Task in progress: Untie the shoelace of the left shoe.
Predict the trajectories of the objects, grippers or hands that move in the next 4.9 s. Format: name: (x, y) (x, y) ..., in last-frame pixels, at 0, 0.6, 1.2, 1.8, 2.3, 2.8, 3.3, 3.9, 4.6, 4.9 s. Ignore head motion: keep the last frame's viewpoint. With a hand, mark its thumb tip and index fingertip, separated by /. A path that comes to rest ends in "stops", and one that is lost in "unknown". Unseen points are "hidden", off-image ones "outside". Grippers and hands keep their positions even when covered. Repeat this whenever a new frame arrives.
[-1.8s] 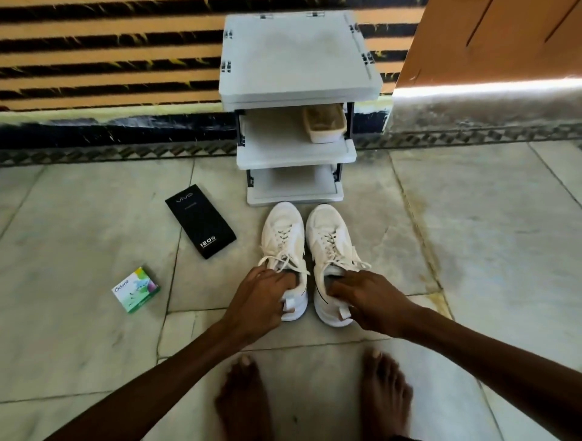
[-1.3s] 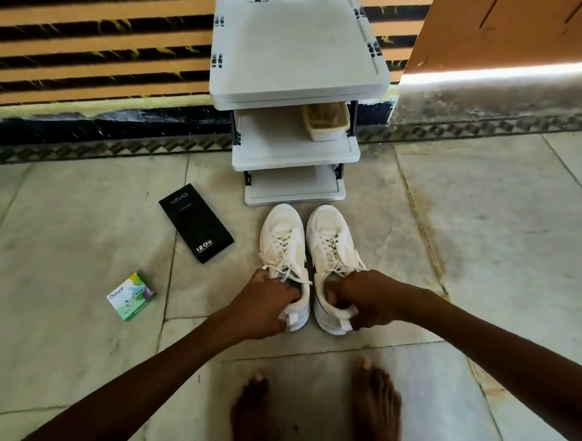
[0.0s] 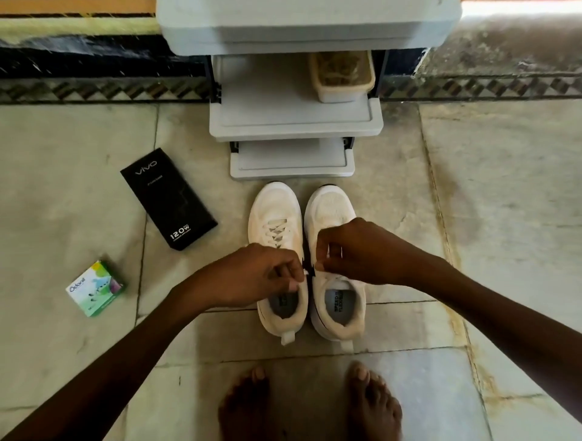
white sneaker: (278, 259) (274, 263) (275, 270) (276, 272) (280, 274) (280, 286) (277, 274) (279, 270) (278, 273) (279, 275)
left hand: (297, 285)/(306, 282) (282, 277)/(278, 274) (268, 286)/(265, 266) (270, 279)/(267, 263) (271, 287)/(269, 268) (269, 305)/(265, 275) (268, 281)/(265, 272) (280, 268)/(269, 268) (271, 279)/(269, 273) (273, 279)/(270, 274)
right hand: (314, 264)/(320, 259) (293, 278)/(297, 259) (299, 296)/(298, 270) (281, 284)/(285, 256) (294, 288)/(296, 263) (302, 298)/(299, 278) (294, 281)/(294, 269) (294, 284)/(299, 273) (300, 289)/(301, 272) (305, 302)/(303, 277)

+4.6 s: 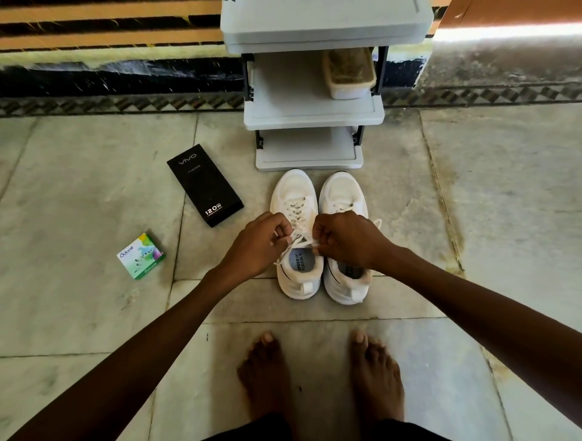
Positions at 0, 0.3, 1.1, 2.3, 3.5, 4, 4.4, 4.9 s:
white sneaker: (296, 235) (297, 236) (295, 238) (293, 250) (300, 258) (299, 254) stops
left hand: (290, 239)/(289, 234) (292, 239)/(289, 234) (285, 229)/(292, 227) (257, 191)/(271, 216) (302, 261)/(277, 230) (299, 262)/(284, 242) stops
right hand: (315, 248)/(316, 235) (319, 258)/(317, 238) (303, 245)/(307, 227) (289, 226)/(296, 239) (292, 245)/(293, 261) (317, 244)/(320, 222) (327, 254)/(322, 235) (326, 254)/(325, 237)

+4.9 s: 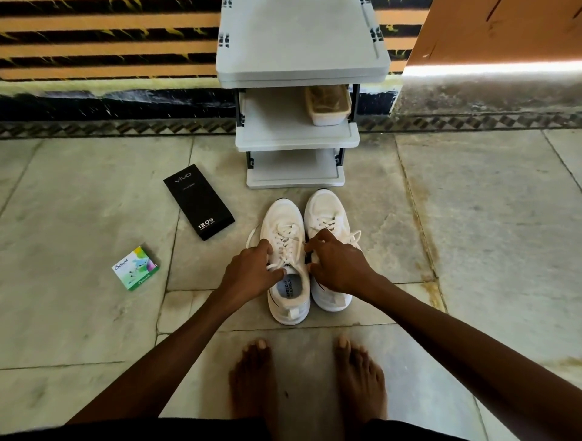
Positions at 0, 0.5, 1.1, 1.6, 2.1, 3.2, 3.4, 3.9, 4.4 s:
white sneaker: (286, 260) (284, 260) (283, 262) (285, 260) (285, 259) (283, 245) stops
white sneaker: (329, 249) (329, 249) (329, 249) (329, 249) (329, 249) (339, 239) (341, 232) stops
left hand: (287, 268)/(271, 249) (284, 268)/(269, 253) (283, 269)/(268, 258) (292, 268)/(270, 249) (289, 268)/(272, 250) (282, 244)/(274, 225) (282, 243)/(274, 226) (282, 250)/(272, 225) (278, 245)/(270, 227)
right hand: (309, 262)/(308, 247) (302, 256)/(303, 251) (293, 276)/(298, 256) (294, 274)/(300, 251) (288, 271)/(299, 247) (321, 246)/(315, 246) (283, 251)/(296, 241) (288, 245)/(296, 222) (281, 258)/(281, 233)

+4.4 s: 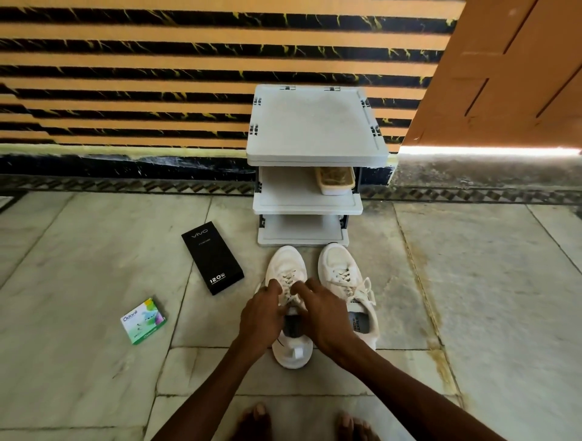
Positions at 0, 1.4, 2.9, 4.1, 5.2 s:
left hand: (287, 304)/(280, 286) (285, 299)/(279, 288) (284, 301)/(281, 294) stops
right hand: (290, 317)/(291, 292) (300, 306)/(299, 306) (285, 314)/(288, 306) (284, 308)/(289, 308) (285, 303)/(285, 304)

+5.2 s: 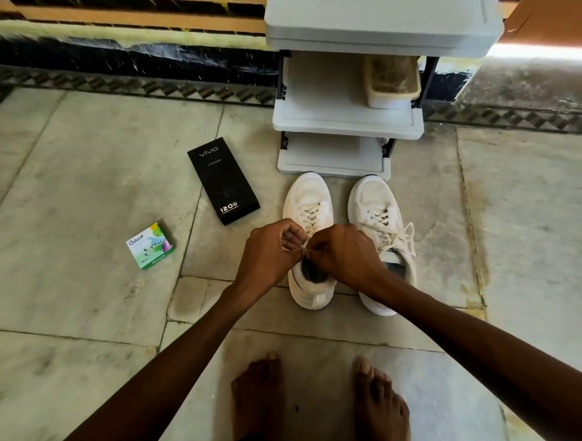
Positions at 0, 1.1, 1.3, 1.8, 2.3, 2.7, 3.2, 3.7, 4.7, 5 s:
left hand: (305, 250)/(305, 240) (311, 250)/(303, 241) (314, 254)/(306, 242) (304, 256)/(290, 236) (310, 254)/(298, 222) (315, 255)/(300, 230) (311, 257)/(299, 237) (305, 256)/(299, 246) (314, 266)/(319, 247) (318, 260)/(325, 241)
right hand: (306, 246)/(306, 246) (327, 271)/(321, 273) (346, 283)/(342, 284) (305, 245)/(308, 236) (301, 257)/(308, 244) (311, 254)/(313, 255) (333, 246)/(325, 250) (345, 218)/(339, 226) (336, 247)/(341, 257) (337, 249)/(343, 261)

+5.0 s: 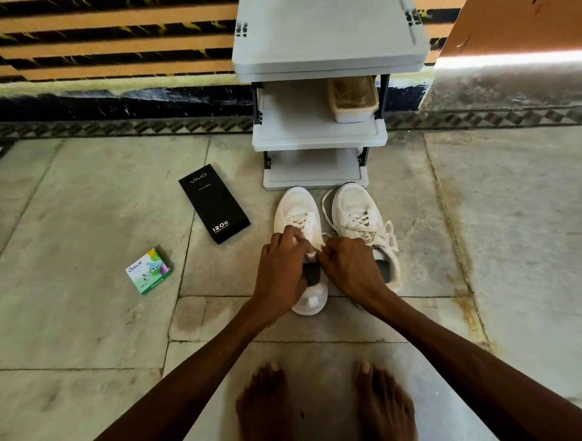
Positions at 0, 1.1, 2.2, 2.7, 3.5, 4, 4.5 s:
left hand: (306, 264)/(311, 246) (320, 245)/(318, 262) (271, 229)/(242, 208) (288, 244)/(272, 222) (292, 246)/(271, 228) (293, 245)/(269, 230) (295, 244)/(275, 228)
right hand: (322, 251)/(329, 262) (322, 254)/(330, 264) (310, 251)/(322, 253) (315, 241)/(328, 256) (309, 266)/(296, 234) (302, 262)/(297, 244) (293, 257)/(296, 239)

